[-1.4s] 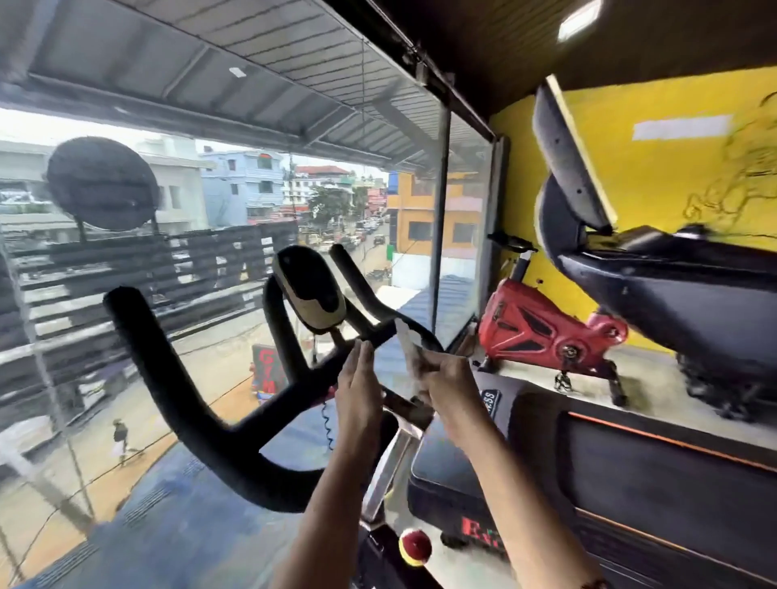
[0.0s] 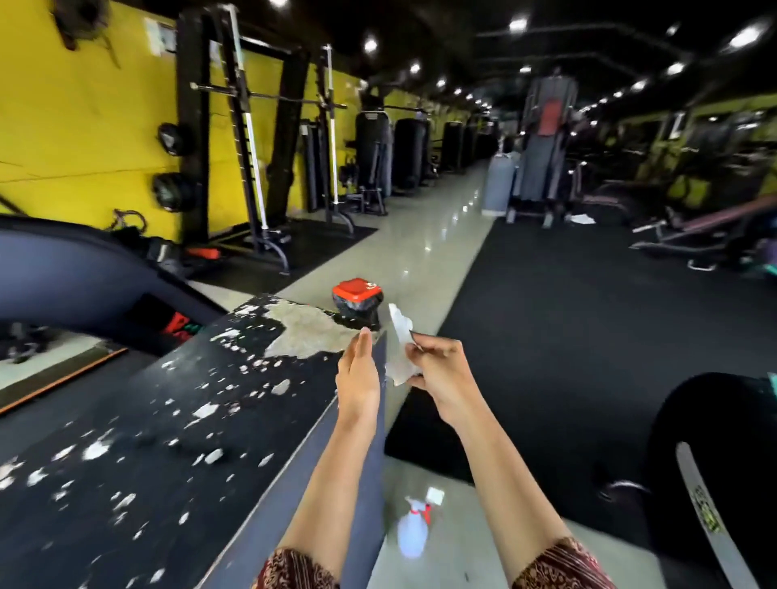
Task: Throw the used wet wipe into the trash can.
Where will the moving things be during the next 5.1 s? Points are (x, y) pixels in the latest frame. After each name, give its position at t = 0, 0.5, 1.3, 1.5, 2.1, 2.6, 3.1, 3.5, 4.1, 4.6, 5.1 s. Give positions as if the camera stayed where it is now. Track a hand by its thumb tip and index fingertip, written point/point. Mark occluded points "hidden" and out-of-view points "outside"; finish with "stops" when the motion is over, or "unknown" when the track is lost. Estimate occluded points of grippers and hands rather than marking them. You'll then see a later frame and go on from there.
white wet wipe: (399, 346) (487, 287) (473, 251) (451, 237) (412, 226) (386, 226) (367, 227) (355, 225) (356, 229) (353, 250) (354, 274)
left hand: (371, 326)/(370, 325) (467, 280)/(466, 280) (453, 247)/(452, 249) (432, 234)/(431, 236) (397, 216)/(393, 224) (369, 218)/(372, 217) (350, 218)/(349, 223) (340, 218)/(339, 223) (342, 221)/(342, 229) (343, 244)/(346, 251) (341, 268)/(344, 272)
right hand: (411, 346)/(397, 345) (492, 292)/(481, 287) (477, 252)/(470, 252) (455, 238)/(451, 240) (415, 227)/(413, 229) (388, 225)/(383, 224) (368, 225)/(364, 225) (357, 224)/(354, 226) (359, 231)/(360, 229) (356, 250)/(355, 250) (351, 272)/(352, 278)

